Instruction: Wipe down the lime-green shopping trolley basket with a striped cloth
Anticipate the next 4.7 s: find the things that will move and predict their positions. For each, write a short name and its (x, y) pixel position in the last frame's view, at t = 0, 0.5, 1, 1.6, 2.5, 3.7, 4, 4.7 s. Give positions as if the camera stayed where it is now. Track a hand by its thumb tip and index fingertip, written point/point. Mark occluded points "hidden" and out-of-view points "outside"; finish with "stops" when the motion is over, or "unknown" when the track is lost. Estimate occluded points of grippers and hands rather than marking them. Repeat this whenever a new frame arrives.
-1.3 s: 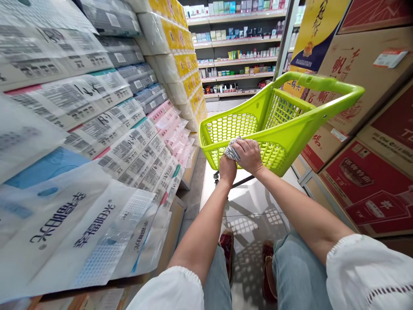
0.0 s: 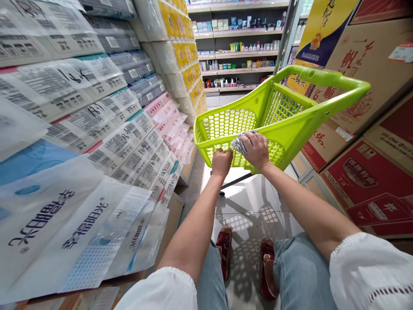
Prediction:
lime-green shopping trolley: (263, 124) (262, 125) (262, 125) (261, 122) (262, 122) (257, 125) (256, 124) (254, 123)
grey-and-white striped cloth: (241, 144) (242, 164) (237, 150) (243, 137) (249, 141) (249, 142) (247, 151) (252, 133)
left hand: (232, 153)/(230, 156) (231, 152)/(230, 157) (230, 153)/(229, 157) (229, 152)/(229, 155) (242, 153)/(241, 154) (235, 151)/(236, 153) stops
right hand: (244, 147)/(242, 140) (238, 166)/(234, 165) (240, 152)/(235, 147) (243, 140)/(240, 134) (250, 142)/(248, 135) (248, 145)/(244, 139) (248, 154)/(243, 150) (253, 135)/(251, 129)

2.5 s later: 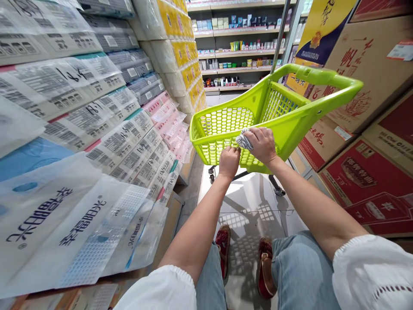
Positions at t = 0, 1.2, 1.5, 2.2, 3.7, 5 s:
lime-green shopping trolley: (259, 121) (255, 124) (253, 123) (251, 122) (245, 123) (238, 122)
grey-and-white striped cloth: (246, 139) (247, 141) (245, 150) (249, 132) (232, 126) (238, 127)
left hand: (239, 152)/(239, 153) (233, 150)/(234, 152) (233, 151)/(234, 152) (233, 150)/(235, 153) (225, 135)/(228, 134) (224, 129)/(227, 133)
right hand: (247, 141)/(245, 134) (246, 144)/(241, 138) (245, 153)/(241, 149) (250, 134)/(248, 128) (231, 131)/(233, 120) (238, 128)/(240, 118)

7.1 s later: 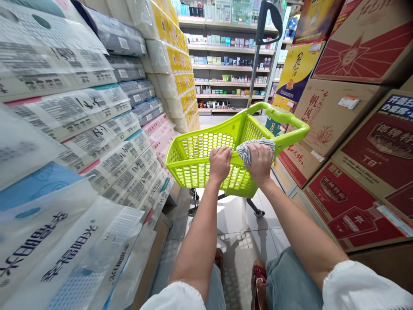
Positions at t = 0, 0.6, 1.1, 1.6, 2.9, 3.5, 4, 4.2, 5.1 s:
grey-and-white striped cloth: (248, 152) (250, 165) (243, 164) (239, 164) (249, 158) (245, 170) (243, 171) (244, 163) (247, 177)
left hand: (230, 154)/(232, 152) (234, 154)/(236, 153) (232, 154)/(235, 153) (232, 153)/(234, 154) (240, 149)/(241, 151) (237, 150)/(238, 151) (237, 151)/(238, 151) (237, 152)/(237, 151) (234, 178)/(234, 174)
right hand: (247, 157)/(246, 147) (250, 169)/(249, 164) (245, 166)/(242, 161) (237, 166)/(234, 160) (250, 160)/(249, 153) (245, 169)/(244, 163) (243, 175)/(242, 167) (245, 165)/(244, 158) (247, 183)/(244, 174)

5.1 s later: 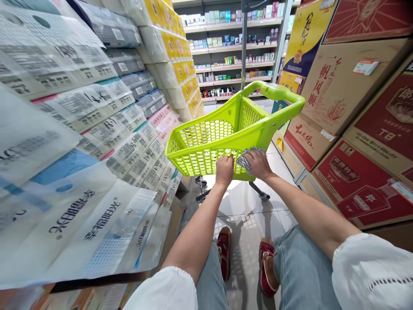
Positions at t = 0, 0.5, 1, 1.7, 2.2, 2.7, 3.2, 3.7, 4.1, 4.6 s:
grey-and-white striped cloth: (247, 159) (243, 156) (247, 170) (245, 164) (240, 154) (247, 165) (245, 130) (259, 119) (260, 119) (273, 118)
left hand: (234, 161)/(234, 157) (232, 161)/(235, 161) (234, 158)/(235, 161) (234, 159)/(234, 161) (233, 159)/(234, 161) (233, 158)/(233, 161) (233, 138)/(234, 136) (244, 123)/(242, 133) (245, 125)/(244, 135) (240, 125)/(238, 137)
right hand: (247, 165)/(244, 156) (243, 160)/(239, 156) (240, 178)/(237, 178) (240, 170)/(236, 168) (241, 155)/(237, 151) (240, 170)/(238, 169) (246, 133)/(245, 122) (264, 115)/(263, 107) (257, 122)/(258, 114) (272, 117)/(276, 106)

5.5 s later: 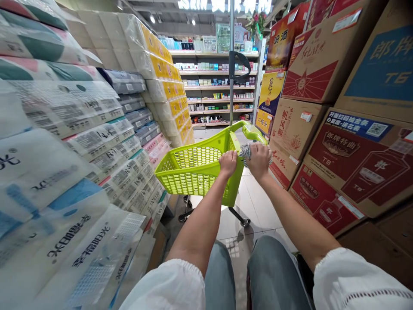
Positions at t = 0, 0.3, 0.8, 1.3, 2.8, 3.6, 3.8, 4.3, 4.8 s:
grey-and-white striped cloth: (247, 153) (244, 156) (235, 161) (232, 180) (238, 167) (256, 144) (261, 145) (250, 156) (246, 154)
left hand: (235, 151)/(236, 157) (233, 153)/(234, 158) (231, 156)/(231, 161) (231, 155)/(231, 161) (231, 156)/(231, 161) (246, 149)/(244, 158) (244, 152)/(243, 160) (230, 158)/(230, 166) (233, 153)/(234, 162)
right hand: (248, 152)/(251, 143) (246, 157)/(245, 148) (234, 164)/(238, 156) (233, 180)/(230, 175) (238, 171)/(238, 162) (256, 141)/(258, 134) (259, 142)/(259, 135) (248, 152)/(249, 144) (240, 154)/(244, 139)

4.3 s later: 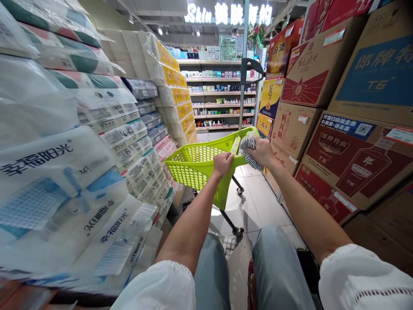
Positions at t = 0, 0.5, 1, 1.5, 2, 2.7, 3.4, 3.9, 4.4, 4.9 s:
lime-green shopping trolley: (214, 164) (214, 163) (216, 163) (216, 164) (215, 162) (220, 166) (227, 164) (229, 165) (229, 165) (226, 165)
grey-and-white striped cloth: (251, 152) (247, 149) (249, 150) (242, 152) (239, 155) (226, 157) (244, 150) (239, 150) (224, 155) (234, 150)
left hand: (233, 154)/(233, 161) (235, 149)/(236, 157) (232, 151)/(233, 162) (228, 152)/(227, 162) (227, 153)/(225, 162) (214, 151)/(212, 158) (221, 148)/(218, 156) (221, 149)/(218, 158) (218, 150)/(216, 158) (210, 149)/(207, 159)
right hand: (249, 148)/(250, 142) (241, 149)/(245, 137) (246, 145)/(247, 139) (237, 146)/(240, 141) (234, 148)/(237, 142) (223, 153)/(225, 143) (240, 145)/(243, 137) (237, 147)/(239, 138) (221, 154)/(221, 144) (229, 145)/(234, 138)

